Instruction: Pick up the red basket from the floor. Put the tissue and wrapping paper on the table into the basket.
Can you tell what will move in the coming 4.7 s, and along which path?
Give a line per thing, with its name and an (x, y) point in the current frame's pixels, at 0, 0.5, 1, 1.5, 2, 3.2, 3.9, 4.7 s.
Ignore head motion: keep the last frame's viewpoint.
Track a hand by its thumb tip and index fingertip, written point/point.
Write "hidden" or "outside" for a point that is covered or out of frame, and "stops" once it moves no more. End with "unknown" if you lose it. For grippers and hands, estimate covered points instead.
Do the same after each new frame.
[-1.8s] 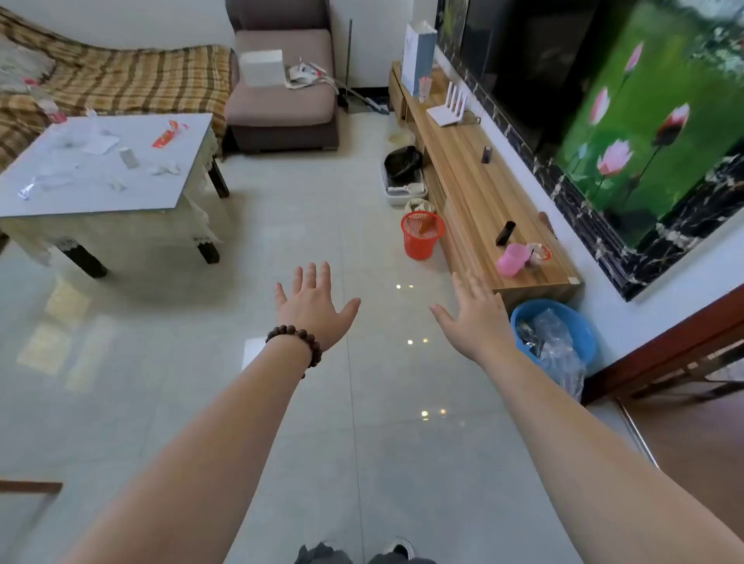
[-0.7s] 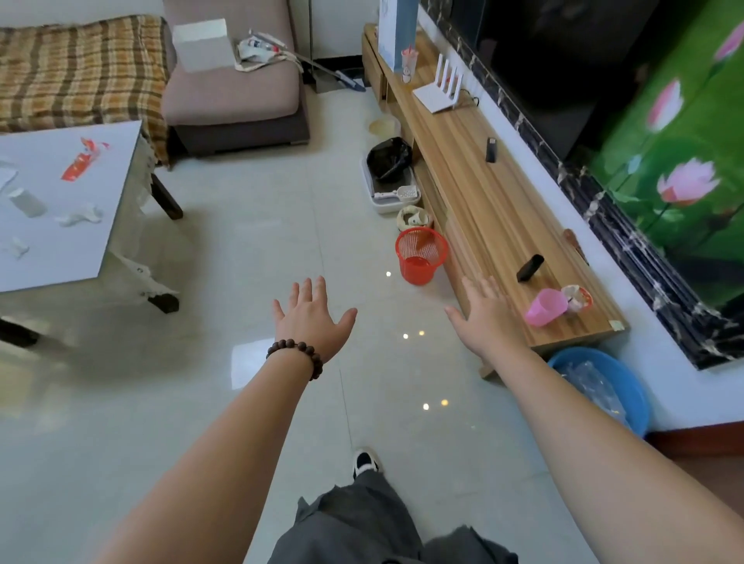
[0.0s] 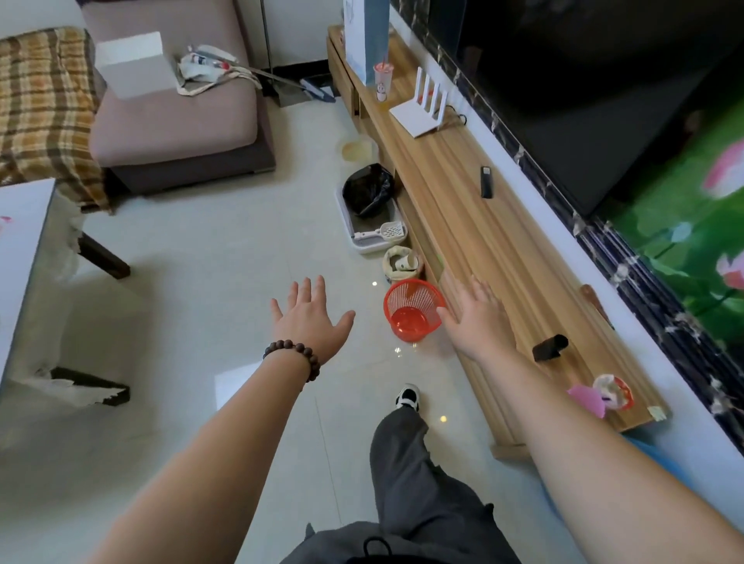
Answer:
red plastic basket: (414, 310) (414, 310) (414, 310) (413, 311) (405, 233) (73, 203) outside outside
left hand: (349, 308)/(316, 273) (384, 218)/(363, 197) (393, 259)/(386, 245) (395, 290)/(390, 287) (372, 207)/(369, 207) (4, 224)/(6, 222) outside outside
right hand: (441, 305)/(460, 277) (448, 226)/(462, 212) (434, 283)/(448, 278) (432, 315)/(432, 311) (441, 233)/(440, 226) (95, 152)/(82, 156) outside outside

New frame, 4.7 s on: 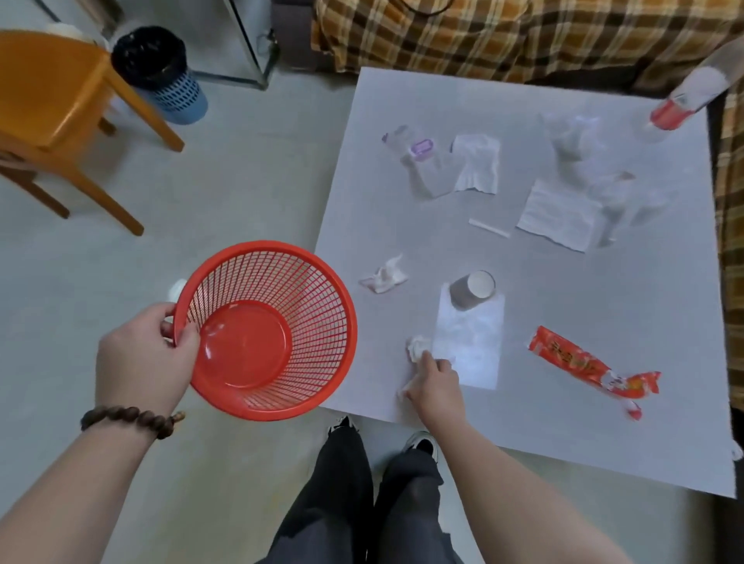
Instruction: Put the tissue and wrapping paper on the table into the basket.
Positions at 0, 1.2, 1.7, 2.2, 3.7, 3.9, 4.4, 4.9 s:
red plastic basket: (265, 330) (261, 274) (267, 266) (291, 253) (454, 330) (487, 351) (496, 391) (545, 389)
long crumpled white tissue: (415, 358) (255, 294) (268, 286) (288, 281) (478, 376) (512, 408) hidden hidden
small crumpled white tissue: (385, 276) (385, 276) (377, 269) (289, 241) (468, 353) (483, 370) (520, 409) (567, 400)
white paper cup: (473, 288) (473, 288) (473, 288) (473, 288) (478, 316) (474, 369) (487, 445) (540, 433)
left hand: (188, 320)/(189, 316) (192, 265)/(188, 260) (205, 259)/(195, 255) (221, 248)/(214, 245) (404, 360)/(392, 361) (419, 384)/(415, 386) (438, 416)/(426, 413) (494, 423)/(497, 424)
right hand: (414, 389)/(421, 365) (386, 285)/(391, 258) (390, 268)/(388, 270) (296, 245)/(297, 238) (492, 335)/(478, 291) (488, 386)/(464, 335) (657, 392)/(655, 353) (631, 390)/(616, 372)

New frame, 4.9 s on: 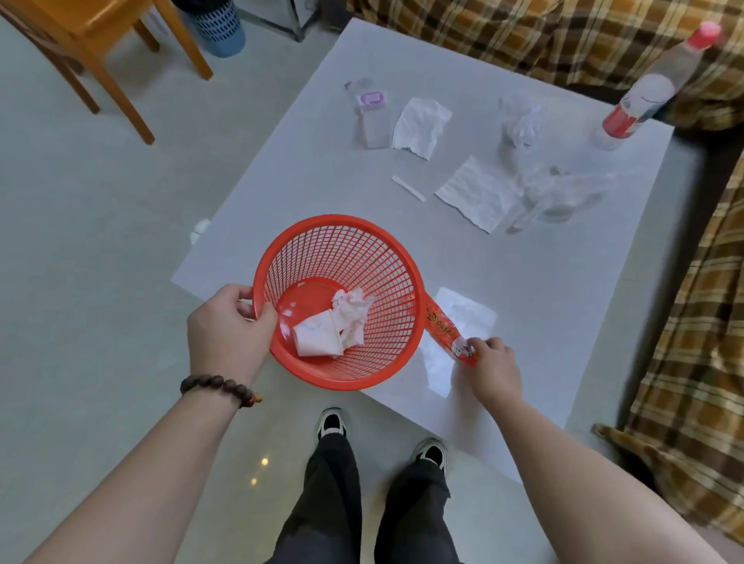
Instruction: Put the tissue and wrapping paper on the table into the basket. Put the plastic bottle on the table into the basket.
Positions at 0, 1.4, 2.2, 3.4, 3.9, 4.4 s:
red plastic basket: (339, 301) (561, 339) outside (631, 144) (651, 220) (627, 245)
small crumpled white tissue: (352, 314) (580, 358) outside (635, 137) (649, 206) (621, 238)
white paper cup: (319, 335) (504, 386) outside (674, 182) (704, 242) (673, 273)
red snack wrapper: (449, 333) (544, 353) outside (618, 167) (656, 222) (633, 250)
left hand: (265, 302)/(263, 301) (463, 296)/(449, 287) outside (644, 171)/(646, 156) (696, 264)/(654, 279) (659, 293)/(633, 295)
right hand: (470, 361)/(468, 345) (670, 388)/(676, 350) outside (630, 97)/(597, 100) (608, 175)/(565, 155) (588, 165)/(564, 168)

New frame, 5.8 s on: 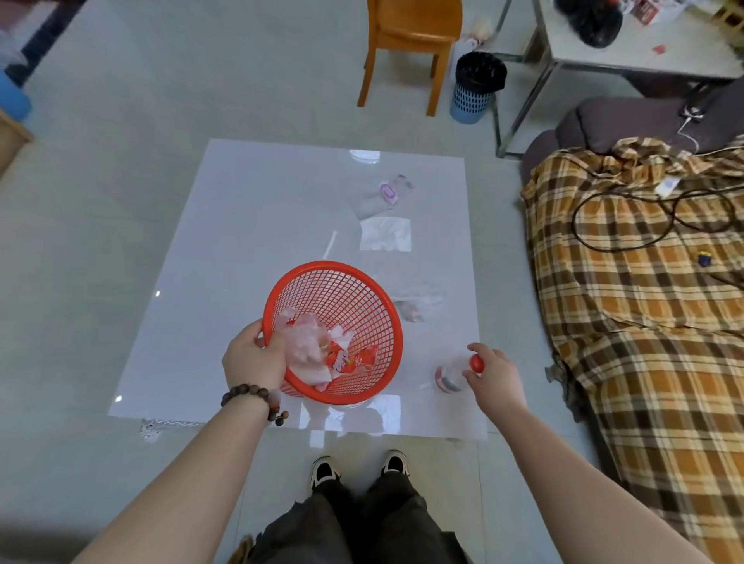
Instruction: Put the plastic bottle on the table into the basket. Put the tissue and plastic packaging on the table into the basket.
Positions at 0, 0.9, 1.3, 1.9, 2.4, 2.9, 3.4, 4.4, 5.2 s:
red plastic basket: (332, 333) (340, 344) (321, 330) (328, 301) (352, 348) (363, 351) (354, 348) (319, 363) (357, 342)
white paper cup: (312, 371) (307, 379) (305, 376) (340, 340) (386, 377) (386, 387) (388, 374) (353, 378) hidden
red snack wrapper: (346, 358) (350, 374) (346, 357) (365, 306) (387, 334) (391, 340) (386, 332) (346, 334) (361, 328)
large clear plastic bag: (302, 341) (303, 322) (287, 329) (307, 320) (344, 377) (346, 381) (351, 388) (323, 398) (335, 382)
plastic bottle with red cap: (458, 373) (329, 345) (331, 331) (333, 299) (349, 346) (359, 353) (350, 339) (317, 351) (341, 317)
small crumpled clear plastic bag: (417, 307) (417, 307) (417, 307) (417, 307) (417, 307) (384, 287) (349, 359) (317, 376) (343, 360)
flat square white tissue: (348, 285) (348, 285) (348, 285) (348, 285) (348, 285) (348, 285) (348, 285) (353, 295) (386, 365)
left hand: (276, 317)/(280, 320) (285, 325)/(292, 316) (262, 311)/(266, 312) (289, 318)/(277, 322) (330, 389)/(320, 390) (341, 395)/(328, 391) (336, 398)/(333, 391) (309, 410)/(293, 409) (332, 410)/(333, 397)
right hand: (467, 371)/(467, 347) (349, 326)/(351, 298) (340, 307)/(355, 256) (438, 293)/(432, 274) (428, 312)/(406, 294) (400, 283)/(385, 271) (373, 322)/(349, 310) (370, 284)/(369, 288) (409, 362)/(382, 347)

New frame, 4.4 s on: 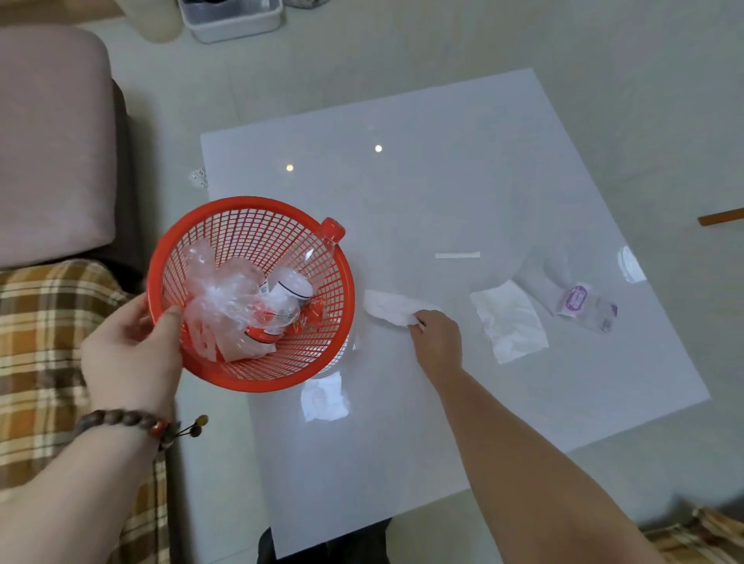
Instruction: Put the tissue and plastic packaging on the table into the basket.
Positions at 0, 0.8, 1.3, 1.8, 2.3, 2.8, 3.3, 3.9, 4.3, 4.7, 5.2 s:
red plastic basket: (251, 293) (236, 328) (229, 320) (381, 340) (366, 336) (380, 345) (447, 324) (428, 357) (414, 371) (445, 361) (495, 341)
red snack wrapper: (308, 314) (309, 330) (309, 343) (452, 329) (423, 315) (429, 317) (451, 328) (481, 343) (465, 352) (493, 351) (505, 335)
large clear plastic bag: (209, 316) (160, 321) (166, 329) (348, 366) (341, 343) (355, 352) (405, 343) (387, 379) (384, 389) (399, 382) (432, 349)
plastic bottle with red cap: (291, 288) (283, 309) (285, 294) (416, 290) (392, 292) (397, 299) (470, 250) (450, 308) (436, 324) (464, 317) (524, 256)
small crumpled clear plastic bag: (232, 298) (185, 320) (196, 326) (371, 351) (352, 328) (361, 336) hidden hidden hidden hidden hidden
flat square white tissue: (398, 308) (185, 420) (226, 397) (457, 392) (425, 366) (438, 369) (499, 373) (493, 399) (479, 407) (509, 404) (570, 403)
thin white paper strip: (457, 255) (457, 255) (457, 255) (457, 255) (457, 255) (452, 274) (430, 312) (411, 357) (401, 370) (427, 361) hidden
wrinkled white tissue sheet: (509, 321) (509, 321) (509, 321) (509, 321) (509, 321) (509, 321) (509, 321) (509, 321) (500, 322) (514, 302) (484, 333)
left hand: (171, 302)/(172, 283) (113, 328)/(126, 323) (121, 342)/(124, 322) (314, 408)/(320, 387) (332, 385)/(302, 379) (338, 403)/(333, 383) (387, 371)/(377, 354) (377, 409)/(357, 396) (373, 421)/(352, 412) (398, 409)/(380, 393) (437, 385)/(427, 367)
right hand: (420, 323)/(416, 325) (213, 430)/(254, 372) (482, 369)/(492, 341) (581, 330)/(571, 302) (472, 275)/(465, 245) (470, 262)/(460, 261) (451, 302)/(444, 302) (533, 332)/(522, 302) (517, 330)/(498, 318) (533, 307)/(523, 302) (502, 338)/(480, 281)

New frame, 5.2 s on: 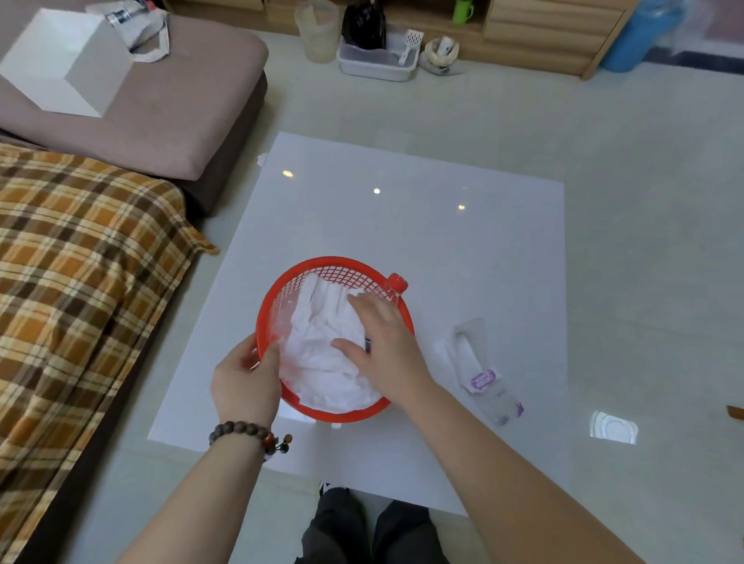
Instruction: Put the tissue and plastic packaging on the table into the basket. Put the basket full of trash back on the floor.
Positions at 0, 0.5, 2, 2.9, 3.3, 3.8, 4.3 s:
red plastic basket: (335, 338) (334, 330) (368, 361) (469, 384) (682, 462) outside outside
red snack wrapper: (358, 347) (376, 343) hidden (522, 441) outside outside outside
plastic bottle with red cap: (388, 292) (377, 304) (434, 320) (517, 388) outside outside outside
wrinkled white tissue sheet: (325, 326) (331, 323) (336, 337) (458, 378) (669, 450) outside outside
clear packaging with purple label: (481, 377) (481, 377) (342, 405) (438, 412) (667, 489) outside outside
left hand: (269, 338)/(274, 326) (281, 332)/(274, 322) (292, 349)/(304, 346) (383, 362)/(400, 364) (597, 421)/(621, 424) outside outside
right hand: (335, 336)/(350, 294) (446, 338)/(474, 307) (317, 342)/(375, 263) (571, 416)/(564, 402) outside outside outside

